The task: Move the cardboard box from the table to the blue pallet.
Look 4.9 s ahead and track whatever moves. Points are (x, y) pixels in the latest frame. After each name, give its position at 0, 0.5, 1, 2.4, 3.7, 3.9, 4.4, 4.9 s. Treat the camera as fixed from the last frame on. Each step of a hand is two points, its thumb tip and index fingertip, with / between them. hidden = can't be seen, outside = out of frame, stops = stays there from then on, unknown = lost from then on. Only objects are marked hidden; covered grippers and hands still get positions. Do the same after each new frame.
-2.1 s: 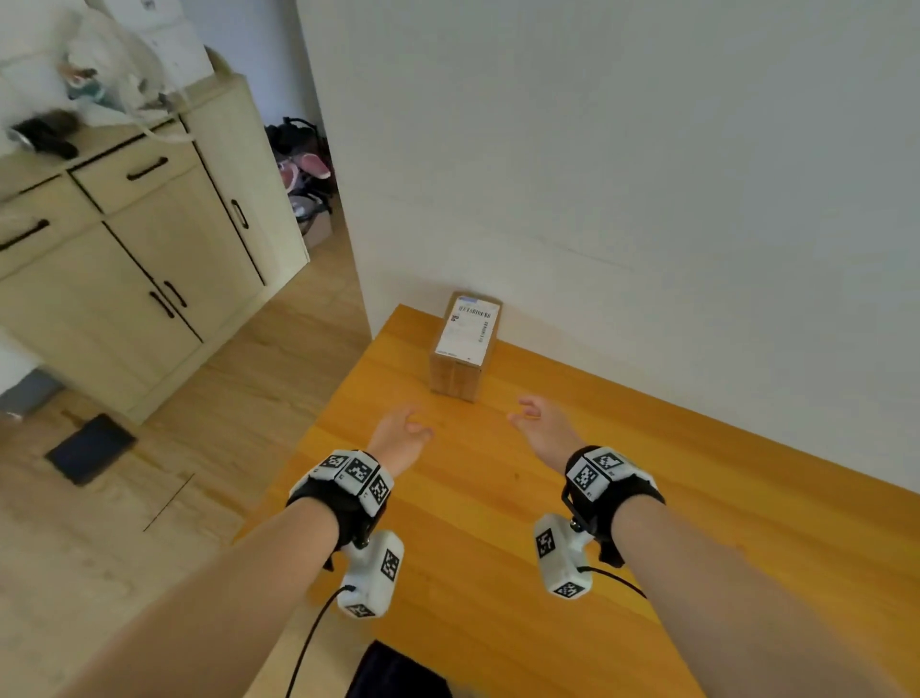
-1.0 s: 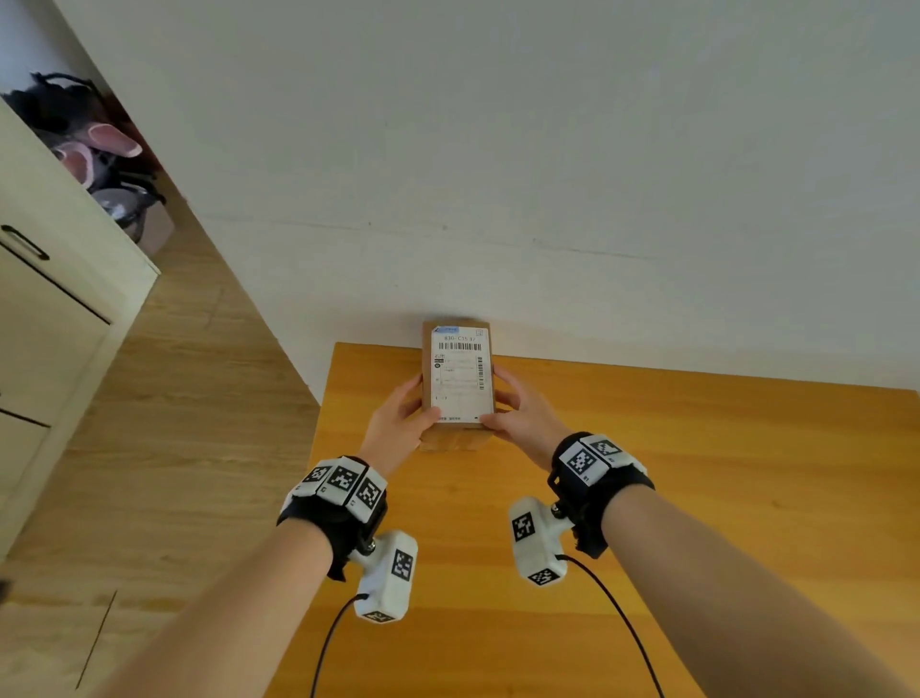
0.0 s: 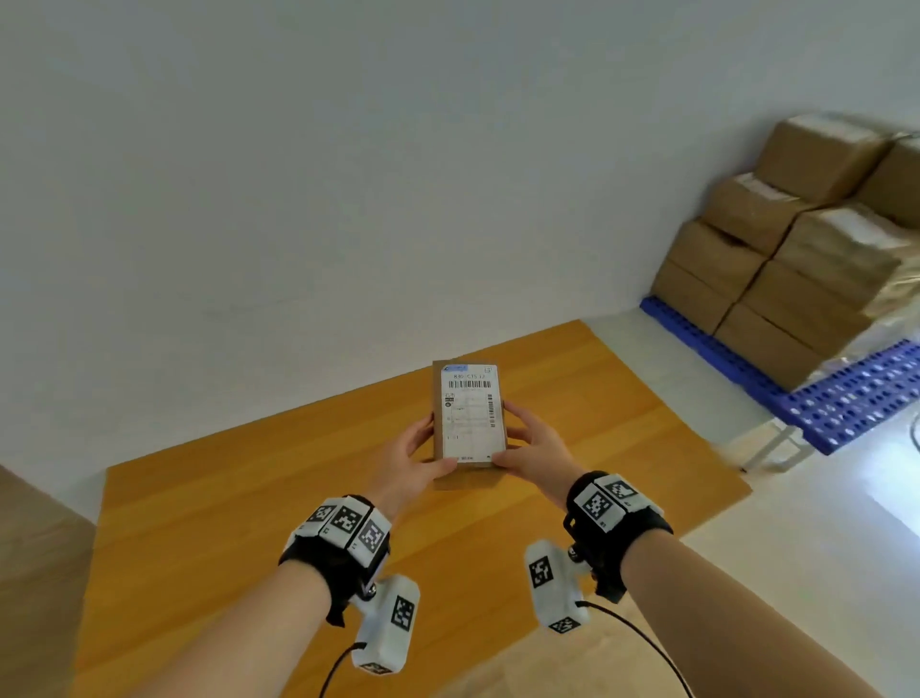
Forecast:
small cardboard box with white shipping label: (469, 417) (744, 426) outside outside (907, 188) (906, 187) (907, 186) (894, 192)
left hand: (462, 465)/(439, 413) (744, 474)/(711, 402) outside/(882, 332) outside outside/(894, 173) outside/(895, 170) outside/(903, 171) outside
right hand: (495, 462)/(502, 401) (770, 467)/(779, 401) outside outside outside outside outside outside

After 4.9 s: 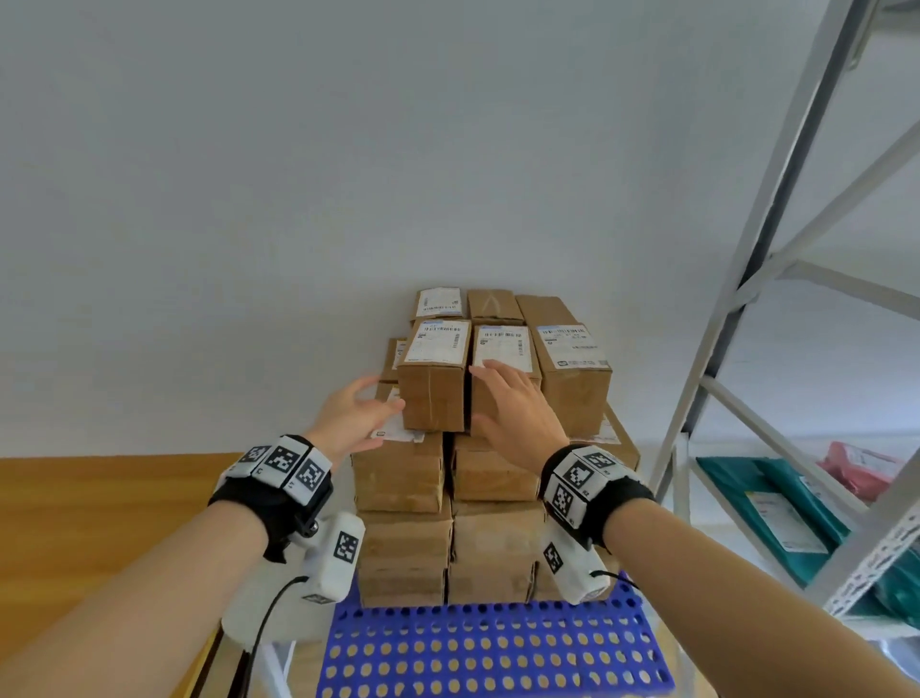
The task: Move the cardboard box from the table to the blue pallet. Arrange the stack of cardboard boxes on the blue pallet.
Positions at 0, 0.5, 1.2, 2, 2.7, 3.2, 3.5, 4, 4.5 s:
left hand: (406, 403)/(383, 375) (427, 493)/(400, 454) (395, 605)/(362, 588) (394, 593)/(365, 564) (403, 594)/(373, 565) (430, 632)/(429, 621) (454, 615)/(468, 595) (456, 606)/(466, 586) (417, 597)/(387, 580)
right hand: (480, 411)/(473, 360) (523, 485)/(517, 438) (568, 604)/(587, 568) (594, 548)/(604, 553) (593, 549)/(606, 547) (574, 610)/(569, 606) (555, 617)/(530, 602) (556, 612)/(529, 589) (576, 582)/(601, 561)

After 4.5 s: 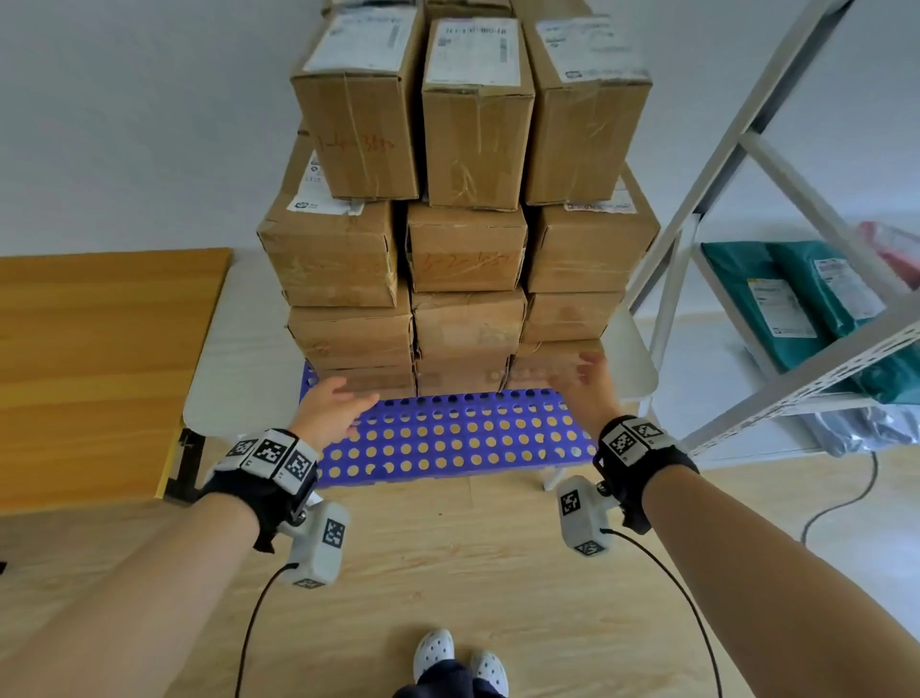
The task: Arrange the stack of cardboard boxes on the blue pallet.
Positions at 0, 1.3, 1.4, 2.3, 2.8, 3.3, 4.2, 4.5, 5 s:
left hand: (376, 392)/(345, 375) (369, 347)/(301, 349) (383, 367)/(337, 376) (362, 350)/(292, 331) (261, 282)/(261, 293) (279, 216)/(279, 253) (295, 225)/(290, 236) (328, 272)/(303, 300) (419, 349)/(428, 346)
right hand: (551, 373)/(580, 352) (532, 343)/(541, 335) (552, 340)/(572, 327) (618, 288)/(595, 286) (652, 242)/(623, 250) (631, 212)/(624, 215) (631, 203)/(625, 212) (632, 223)/(651, 238) (552, 331)/(528, 323)

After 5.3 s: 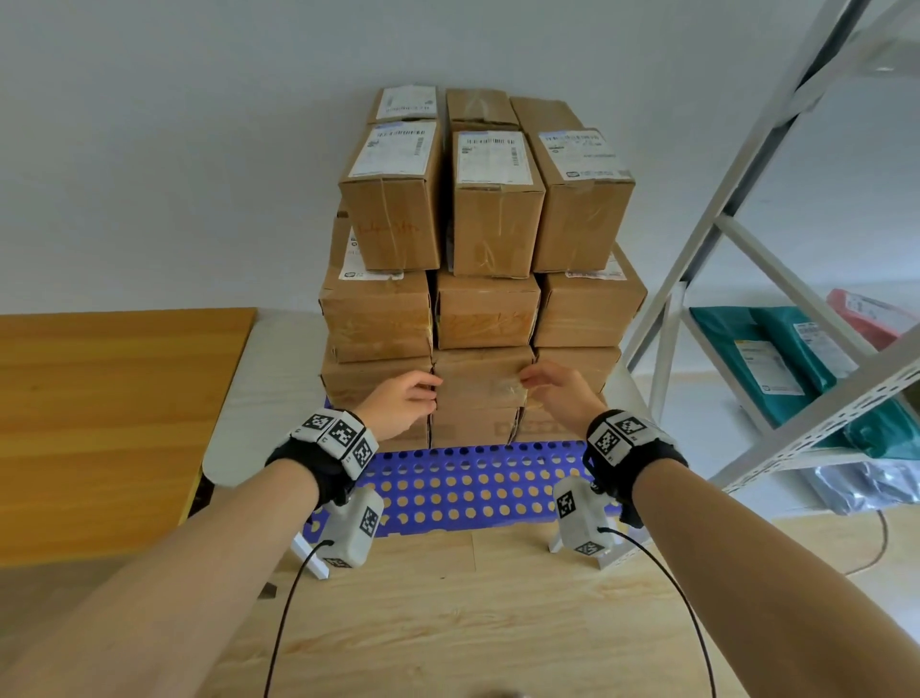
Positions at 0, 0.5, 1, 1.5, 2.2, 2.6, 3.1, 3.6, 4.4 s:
left hand: (435, 399)/(444, 381) (447, 357)/(458, 338) (450, 320)/(457, 297) (386, 161)/(390, 144) (379, 162)/(375, 182) (386, 167)/(377, 180) (379, 162)/(366, 181) (341, 144)/(344, 169) (346, 62)/(339, 89)
right hand: (543, 393)/(520, 379) (552, 364)/(523, 350) (561, 323)/(535, 312) (619, 206)/(634, 191) (604, 167)/(598, 196) (603, 171)/(589, 191) (594, 173)/(584, 188) (603, 151)/(598, 185) (584, 100)/(593, 121)

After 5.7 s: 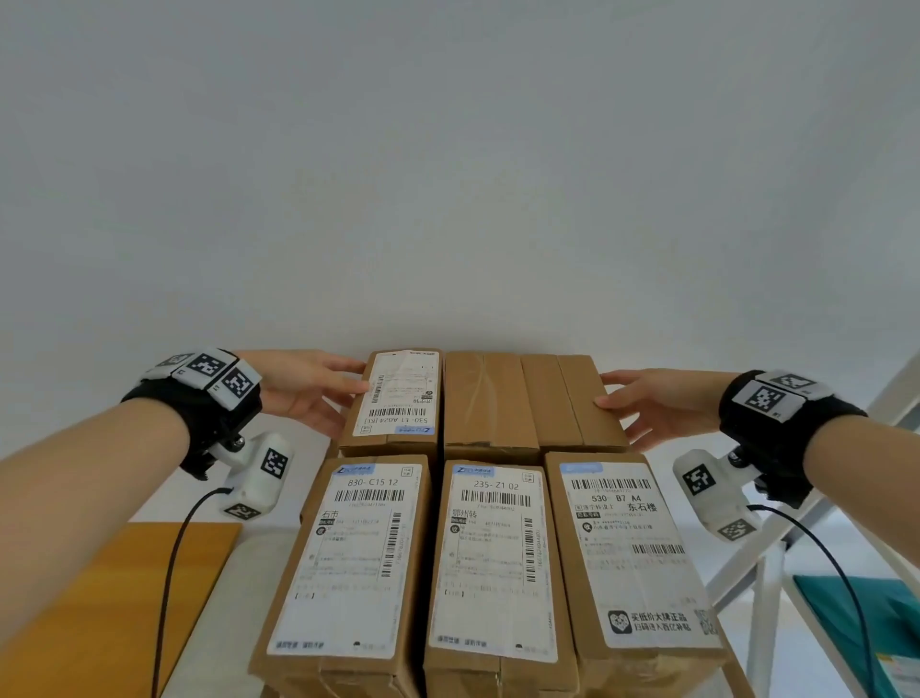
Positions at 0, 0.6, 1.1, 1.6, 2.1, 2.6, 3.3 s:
left hand: (377, 401)/(386, 384) (338, 424)/(347, 418) (350, 507)/(353, 500) (352, 511)/(351, 507) (325, 628)/(343, 595) outside/(299, 691) outside/(506, 685)
right hand: (598, 412)/(585, 390) (616, 437)/(607, 413) (639, 510)/(623, 443) (643, 504)/(643, 459) (654, 688)/(649, 575) outside/(695, 596) outside/(555, 685)

